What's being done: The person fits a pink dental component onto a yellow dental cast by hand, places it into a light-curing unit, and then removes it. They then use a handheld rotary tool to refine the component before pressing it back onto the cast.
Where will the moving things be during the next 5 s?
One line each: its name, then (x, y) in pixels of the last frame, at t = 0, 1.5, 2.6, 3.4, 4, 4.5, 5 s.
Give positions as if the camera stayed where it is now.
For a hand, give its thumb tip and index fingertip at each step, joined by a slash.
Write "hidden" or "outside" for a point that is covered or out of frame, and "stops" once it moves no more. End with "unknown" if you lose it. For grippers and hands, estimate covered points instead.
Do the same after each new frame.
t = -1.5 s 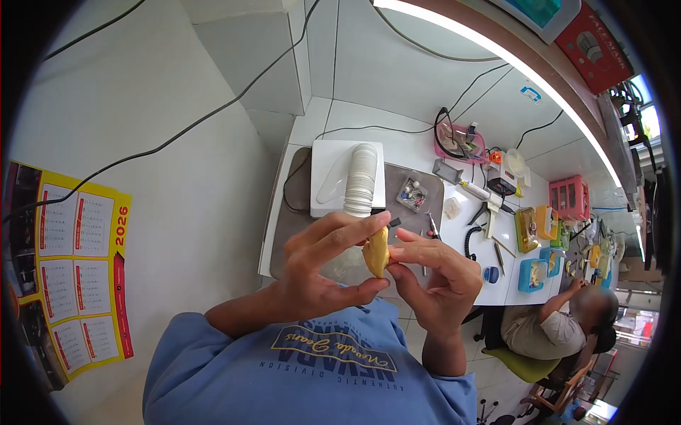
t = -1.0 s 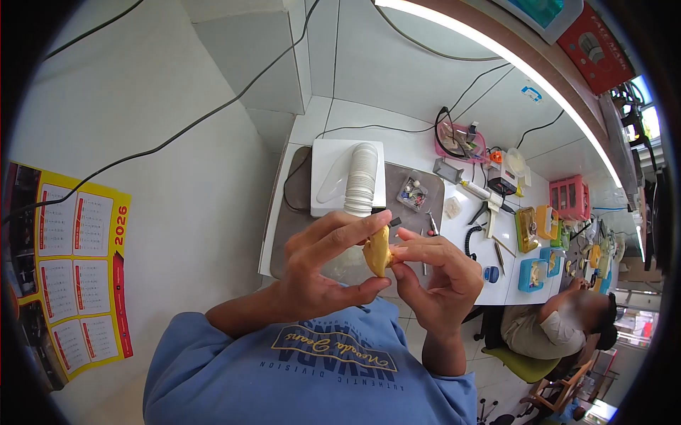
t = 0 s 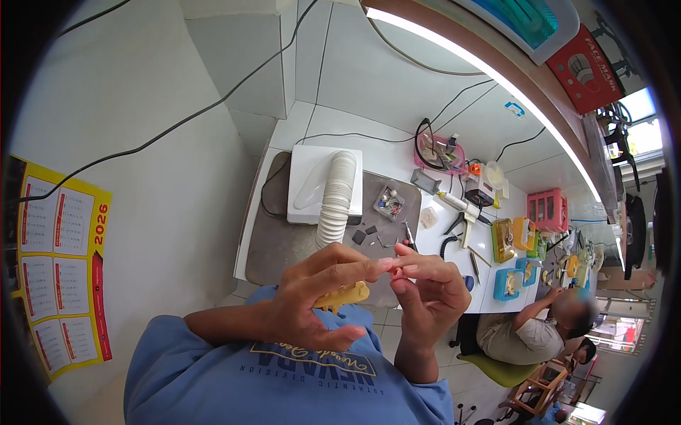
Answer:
yellow dental cast: (343, 295) (357, 282) (367, 297) (368, 294) (365, 297) (362, 298) (347, 246)
small pink dental component: (396, 272) (410, 247) (420, 258) (413, 257) (408, 260) (403, 263) (408, 263)
left hand: (367, 340)/(381, 263) (391, 318)/(402, 243) (397, 321)/(413, 251) (397, 322)/(411, 252) (395, 319)/(406, 258) (392, 321)/(400, 254) (328, 225)/(374, 215)
right hand: (390, 278)/(405, 266) (400, 257)/(417, 245) (433, 261)/(425, 252) (418, 265)/(421, 252) (408, 267)/(416, 254) (399, 275)/(414, 258) (407, 269)/(417, 256)

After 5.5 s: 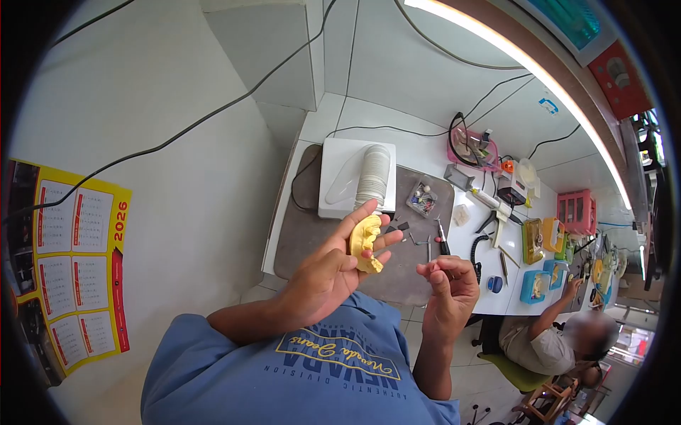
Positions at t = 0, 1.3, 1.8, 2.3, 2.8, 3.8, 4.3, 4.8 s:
yellow dental cast: (365, 242) (384, 274) (385, 278) (386, 281) (389, 280) (392, 279) (389, 286) (387, 284)
small pink dental component: (432, 267) (412, 272) (409, 276) (406, 279) (405, 280) (408, 280) (406, 285) (403, 287)
left hand: (362, 258)/(379, 204) (392, 311)/(394, 240) (391, 315)/(394, 247) (392, 319)/(397, 255) (391, 316)/(397, 242) (389, 318)/(404, 238) (390, 319)/(397, 253) (388, 320)/(397, 259)
right hand: (434, 271)/(441, 263) (418, 276)/(419, 261) (411, 281)/(416, 267) (405, 288)/(414, 271) (413, 288)/(417, 266) (416, 291)/(434, 269) (401, 294)/(413, 276) (397, 297)/(411, 277)

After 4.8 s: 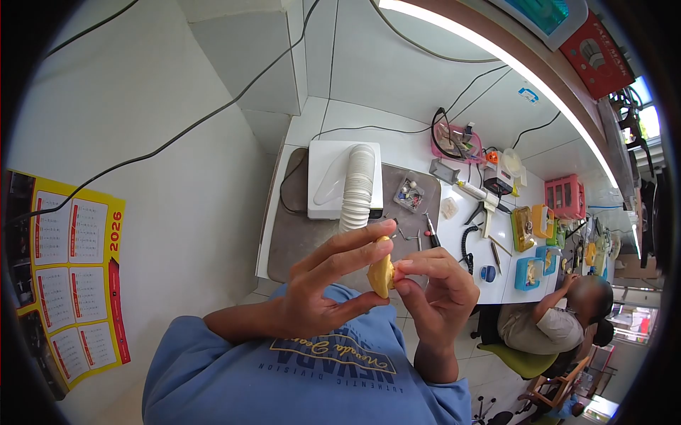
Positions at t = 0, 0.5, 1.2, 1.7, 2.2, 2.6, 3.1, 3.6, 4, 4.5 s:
yellow dental cast: (381, 271) (383, 274) (382, 275) (385, 279) (390, 282) (391, 271) (389, 275) (384, 280) (377, 270) (380, 247)
small pink dental component: (397, 273) (398, 275) (397, 277) (400, 279) (403, 282) (407, 273) (403, 273) (398, 264) (394, 253) (391, 244)
left hand: (385, 307)/(388, 245) (388, 303)/(391, 251) (387, 296)/(390, 258) (391, 298)/(393, 262) (394, 301)/(400, 265) (396, 304)/(404, 248) (392, 315)/(400, 237) (373, 286)/(397, 246) (360, 254)/(399, 245) (383, 282)/(381, 208)
right hand: (392, 283)/(403, 263) (396, 281)/(407, 265) (396, 285)/(411, 263) (396, 288)/(407, 273) (395, 293)/(409, 277) (404, 284)/(413, 266) (401, 280)/(412, 267) (397, 280)/(406, 261) (398, 264)/(406, 239) (400, 279)/(415, 255)

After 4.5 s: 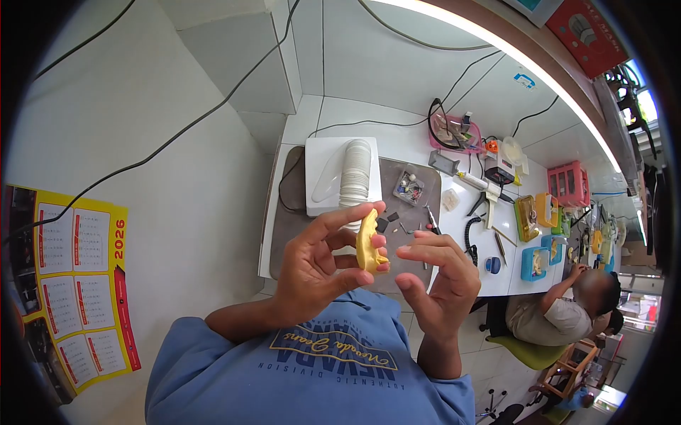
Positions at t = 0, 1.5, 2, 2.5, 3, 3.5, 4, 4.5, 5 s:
yellow dental cast: (368, 243) (374, 246) (371, 250) (370, 250) (370, 250) (372, 252) (374, 254) (374, 256) (372, 266)
small pink dental component: (379, 240) (387, 245) (384, 248) (384, 248) (384, 249) (386, 250) (387, 252) (388, 255) (388, 260)
right hand: (390, 275)/(405, 250) (386, 271)/(391, 256) (385, 276)/(392, 255) (390, 273)/(392, 262) (389, 273)/(393, 260) (390, 274)/(393, 261) (387, 275)/(392, 262) (392, 275)/(400, 251) (392, 270)/(395, 253)

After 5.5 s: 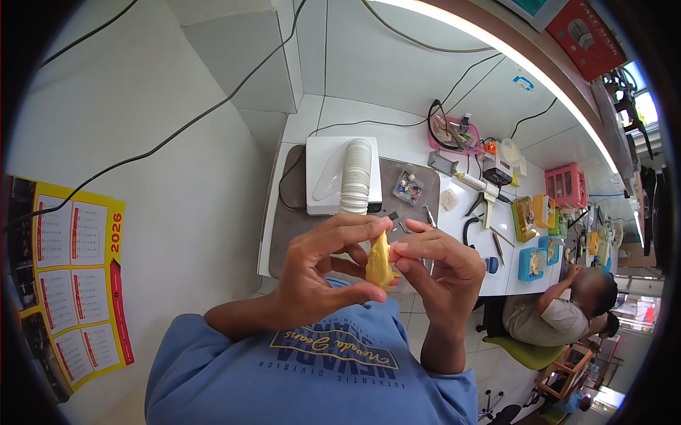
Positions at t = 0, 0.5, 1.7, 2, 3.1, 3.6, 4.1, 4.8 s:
left hand: (383, 299)/(389, 221) (384, 280)/(382, 225) (391, 279)/(393, 229) (392, 278)/(392, 228) (390, 278)/(391, 229) (391, 272)/(400, 240) (398, 289)/(400, 222) (396, 284)/(400, 217)
right hand: (395, 260)/(399, 250) (387, 273)/(400, 251) (394, 269)/(405, 254) (396, 269)/(409, 253) (397, 265)/(408, 250) (393, 271)/(403, 260) (402, 268)/(409, 250) (404, 260)/(408, 247)

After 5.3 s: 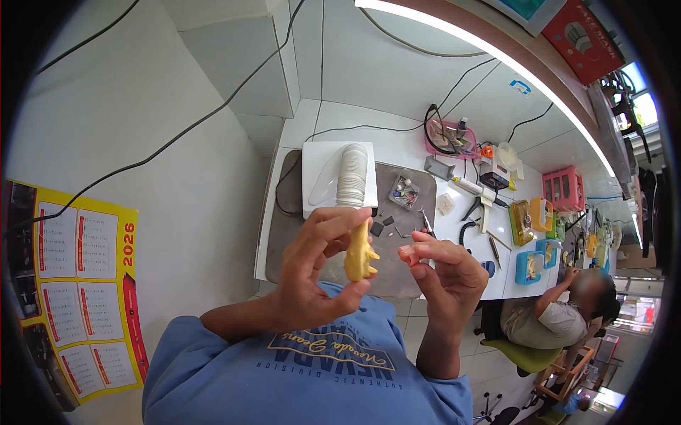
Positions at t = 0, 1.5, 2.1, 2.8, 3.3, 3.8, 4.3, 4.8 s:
yellow dental cast: (360, 253) (354, 293) (356, 293) (357, 297) (359, 296) (338, 247) (360, 243) (362, 246)
small pink dental component: (410, 258) (400, 269) (406, 267) (400, 273) (403, 264) (407, 255) (387, 254) (381, 255)
left hand: (366, 277)/(363, 205) (383, 322)/(393, 260) (387, 316)/(396, 264) (388, 314)/(396, 270) (389, 312)/(400, 268) (326, 236)/(364, 212) (360, 270)/(355, 196) (367, 281)/(358, 200)
right hand: (406, 267)/(413, 249) (395, 274)/(408, 261) (407, 274)/(411, 257) (393, 279)/(404, 264) (394, 276)/(404, 260) (404, 264)/(411, 246) (388, 263)/(395, 245) (380, 265)/(388, 249)

